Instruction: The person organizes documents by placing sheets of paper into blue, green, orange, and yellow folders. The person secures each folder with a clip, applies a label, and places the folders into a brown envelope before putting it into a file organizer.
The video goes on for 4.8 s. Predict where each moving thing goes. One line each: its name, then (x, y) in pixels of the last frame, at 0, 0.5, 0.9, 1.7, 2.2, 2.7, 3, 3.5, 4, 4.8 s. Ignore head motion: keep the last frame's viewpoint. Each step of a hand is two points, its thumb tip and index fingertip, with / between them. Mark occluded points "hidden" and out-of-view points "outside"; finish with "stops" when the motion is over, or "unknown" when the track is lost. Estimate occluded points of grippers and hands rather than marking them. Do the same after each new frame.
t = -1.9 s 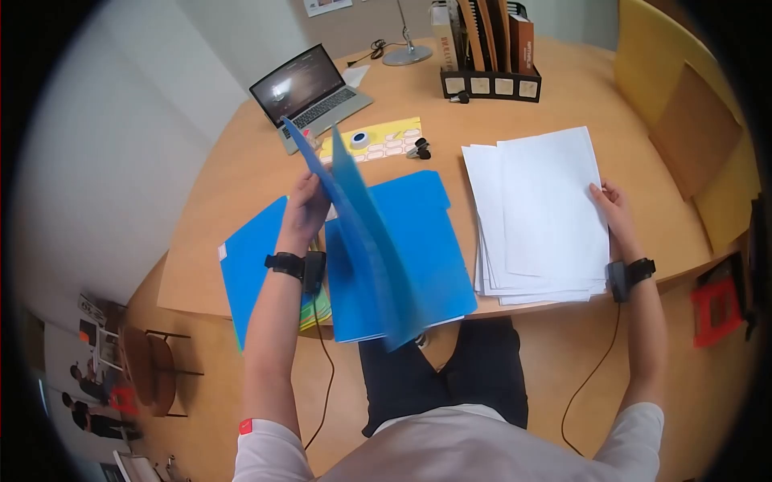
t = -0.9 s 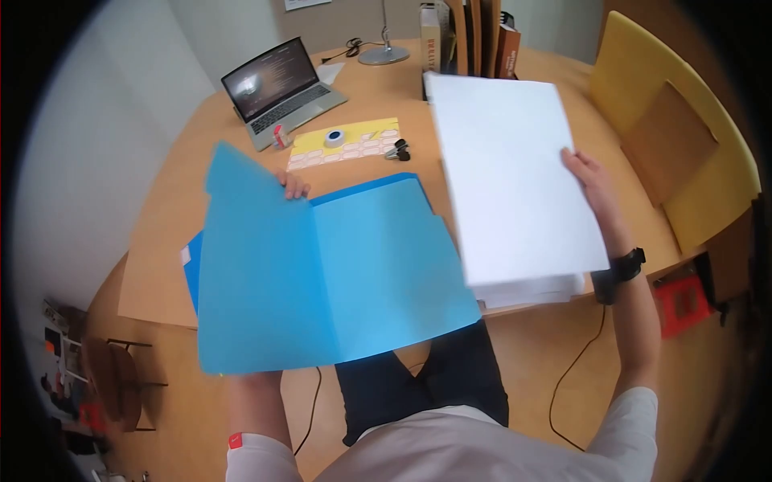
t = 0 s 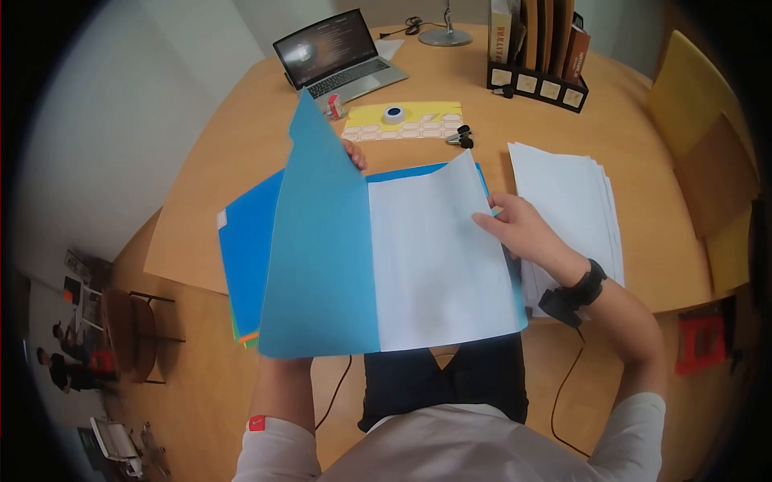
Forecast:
blue folder: (352, 259) (348, 262) (435, 242) (427, 243) (415, 239) (415, 238) (416, 238) (409, 238) (381, 236) (390, 241)
white paper sheets: (439, 255) (416, 262) hidden hidden (445, 182) (452, 195) (448, 193) (435, 258) stops
left hand: (334, 154)/(347, 146) (358, 153)/(365, 145) (381, 165)/(377, 145) (379, 163)/(378, 147) (360, 151)/(366, 142) (360, 151)/(366, 140) (359, 151)/(365, 142) (359, 150)/(365, 142) (347, 146)/(359, 139) (348, 145)/(360, 138)
right hand: (476, 217)/(485, 216) (478, 211)/(485, 221) (488, 211)/(487, 210) (492, 216)/(485, 203) (493, 209)/(489, 201) (493, 206)/(490, 204) (495, 206)/(492, 204) (515, 181)/(509, 187) (523, 181)/(513, 186) (523, 182)/(513, 186)

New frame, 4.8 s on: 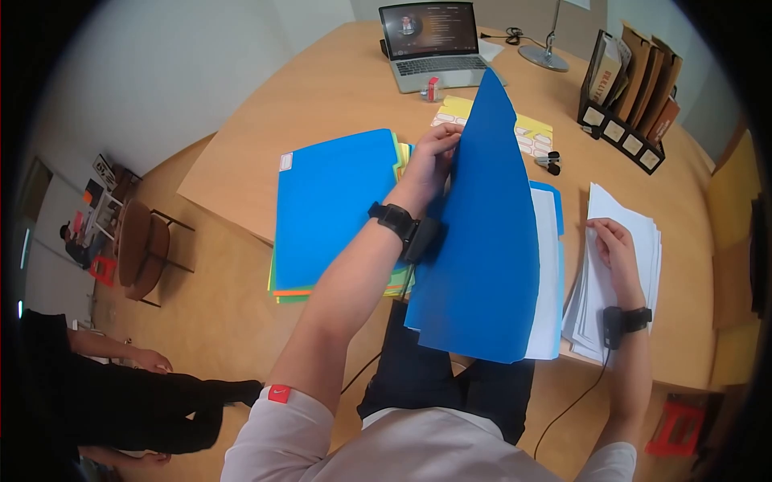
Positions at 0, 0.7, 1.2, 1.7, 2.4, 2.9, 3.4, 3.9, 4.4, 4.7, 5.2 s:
blue folder: (480, 241) (510, 260) (506, 262) (503, 261) (506, 256) (504, 262) (497, 261) stops
black and silver clip: (550, 163) (550, 163) (550, 163) (550, 163) (554, 157) (510, 167) (552, 152) stops
left hand: (459, 132)/(469, 130) (482, 176)/(485, 164) (478, 182)/(481, 173) (476, 181)/(479, 172) (477, 180)/(481, 173) (473, 180)/(478, 170) (454, 146)/(457, 140) (447, 147)/(450, 137) (444, 145)/(448, 136) stops
right hand: (598, 224)/(588, 225) (597, 225)/(588, 227) (596, 219)/(588, 222) (573, 173)/(573, 151) (552, 168)/(554, 150) (514, 179)/(512, 164) (554, 164)/(554, 147) (512, 131)/(528, 137) (499, 136)/(509, 140) (497, 131)/(502, 133) (445, 180)/(452, 181)

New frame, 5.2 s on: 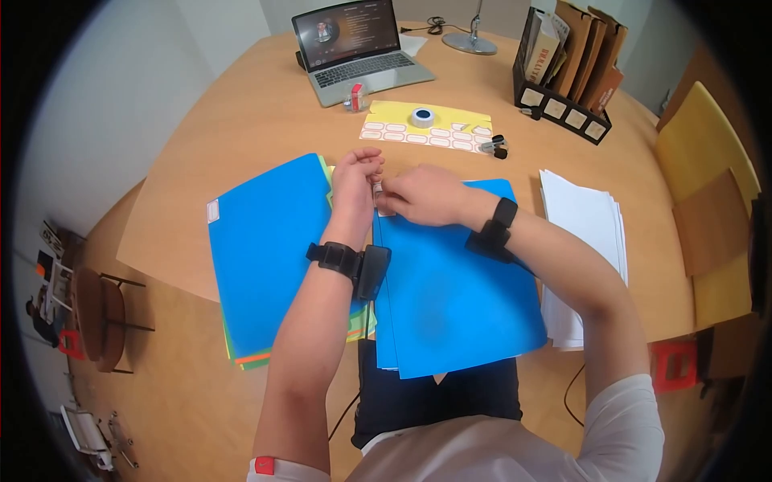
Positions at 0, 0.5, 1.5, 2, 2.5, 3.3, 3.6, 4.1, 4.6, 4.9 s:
blue folder: (268, 247) (268, 247) (268, 247) (268, 247) (268, 247) (276, 256) (278, 248) (375, 270) (464, 262) (466, 272)
white paper sheets: (585, 229) (585, 229) (585, 229) (585, 229) (585, 229) (585, 229) (585, 229) (585, 229) (585, 229) (643, 295)
left hand: (374, 160)/(376, 150) (377, 160)/(378, 150) (374, 159)/(376, 151) (390, 160)/(393, 151) (456, 305)/(475, 265) (258, 205)/(235, 186) (237, 183)/(224, 178) (306, 144)/(308, 147) (425, 162)/(428, 155) (411, 156)/(418, 155)
right hand: (386, 202)/(393, 199) (394, 200)/(401, 201) (554, 201)/(548, 216) (556, 198)/(552, 214) (560, 200)/(553, 216) (558, 199)/(553, 214) (562, 196)/(556, 211) (626, 213)/(619, 226) (627, 226)/(623, 237) (618, 234)/(623, 244)

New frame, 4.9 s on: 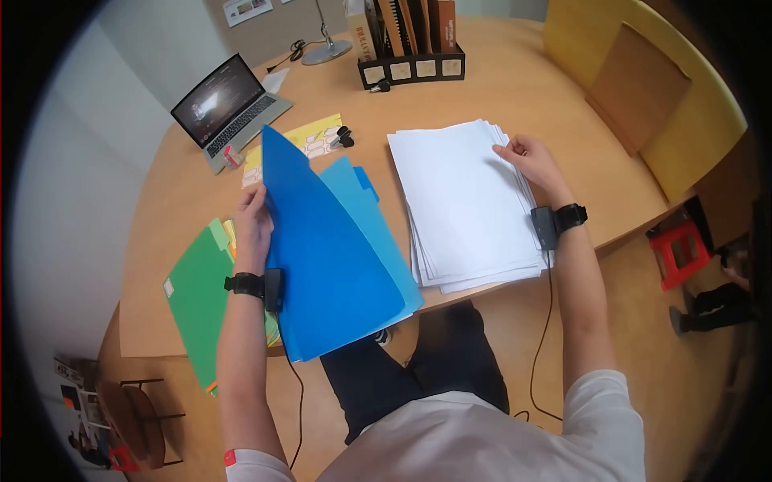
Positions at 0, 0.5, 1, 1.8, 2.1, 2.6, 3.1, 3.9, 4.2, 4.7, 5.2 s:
blue folder: (332, 259) (287, 279) (284, 278) (274, 286) (262, 289) (258, 284) (335, 254) (331, 258) (335, 259) (336, 262) (320, 265)
white paper sheets: (468, 200) (469, 189) (469, 179) (398, 202) (347, 252) (341, 259) hidden hidden hidden hidden hidden
black and silver clip: (343, 137) (343, 137) (343, 137) (343, 137) (343, 137) (343, 137) (343, 137) (343, 136) (305, 166) (304, 180) (342, 136)
left hand: (259, 189)/(265, 185) (220, 204)/(233, 201) (225, 200)/(236, 198) (223, 200)/(236, 194) (225, 196)/(237, 188) (246, 187)/(252, 179) (284, 209)/(286, 193) (285, 210)/(283, 196) (284, 212)/(286, 195) (277, 215)/(282, 194) (266, 208)/(272, 191)
right hand: (496, 151)/(512, 158) (502, 148)/(510, 155) (511, 136)/(516, 136) (428, 133)/(436, 137) (365, 186)/(380, 189) (367, 175)/(382, 179) (385, 155)/(390, 169) (341, 145)/(343, 126) (309, 177)/(303, 160) (309, 190)/(302, 176) (340, 147)/(339, 131)

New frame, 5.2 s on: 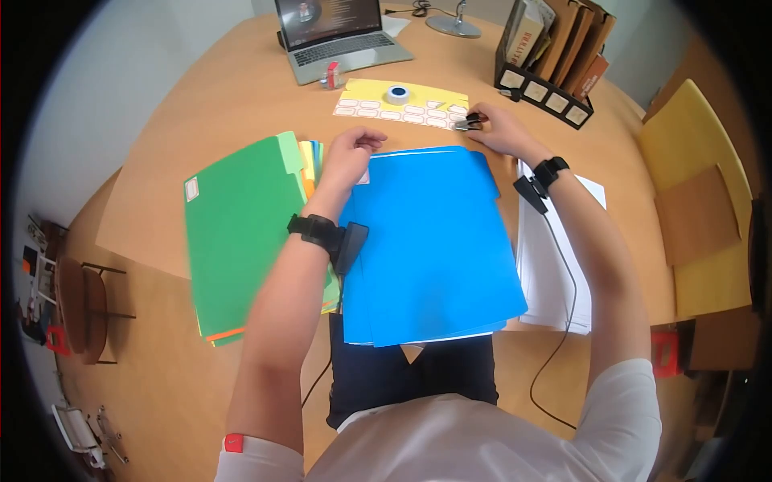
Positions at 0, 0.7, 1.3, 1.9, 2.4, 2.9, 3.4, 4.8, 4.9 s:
green folder: (241, 229) (241, 229) (241, 229) (241, 229) (241, 229) (241, 229) (243, 218) (469, 247) (460, 251)
left hand: (367, 152)/(382, 137) (357, 142)/(368, 128) (351, 135)/(360, 125) (346, 135)/(354, 124) (357, 125)/(362, 115) (264, 126)/(256, 120) (195, 155)/(188, 154) (371, 109)/(382, 118) (351, 105)/(364, 120)
right hand: (469, 133)/(471, 116) (458, 116)/(463, 101) (419, 117)/(423, 118) (361, 169)/(371, 168) (547, 140)/(547, 160) (555, 163)/(549, 181) (553, 164)/(545, 181) stops

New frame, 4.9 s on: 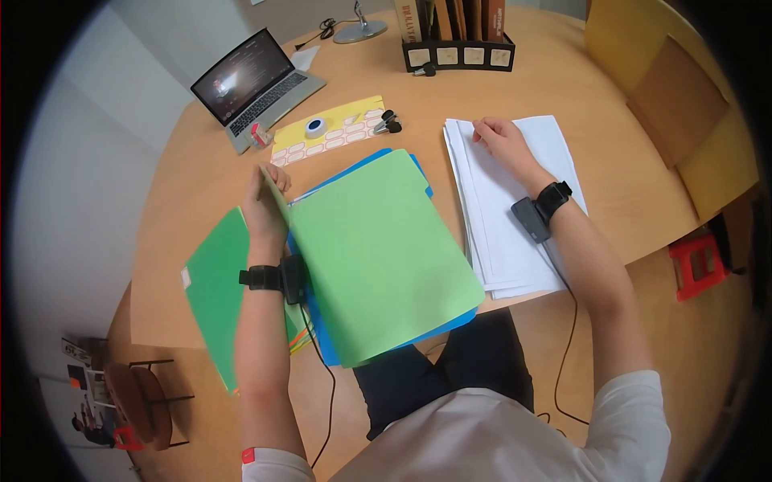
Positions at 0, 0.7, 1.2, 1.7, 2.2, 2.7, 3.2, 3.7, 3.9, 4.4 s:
green folder: (368, 259) (312, 279) (312, 281) (299, 287) (312, 277) (383, 257) (382, 256) (386, 260) (386, 262) (380, 258)
white paper sheets: (521, 205) (527, 197) (508, 140) (371, 245) (370, 255) hidden hidden hidden hidden hidden
black and silver clip: (388, 122) (388, 122) (388, 122) (388, 122) (388, 122) (388, 122) (383, 124) (342, 167) (343, 166) (373, 122)
left hand: (257, 168)/(274, 174) (241, 185)/(260, 183) (243, 184)/(262, 182) (249, 177)/(263, 182) (261, 171)/(273, 171) (314, 197)/(317, 185) (313, 196)/(314, 186) (314, 197)/(315, 186) (315, 196)/(317, 186) (308, 190)/(311, 181)
right hand: (474, 123)/(475, 139) (565, 175)/(579, 182) (576, 108)/(571, 116) (397, 193)/(417, 191) (412, 207)/(427, 211) (409, 133)/(412, 115) (382, 132)/(385, 112) (348, 178)/(341, 160) (350, 175)/(345, 160) (371, 132)/(377, 112)

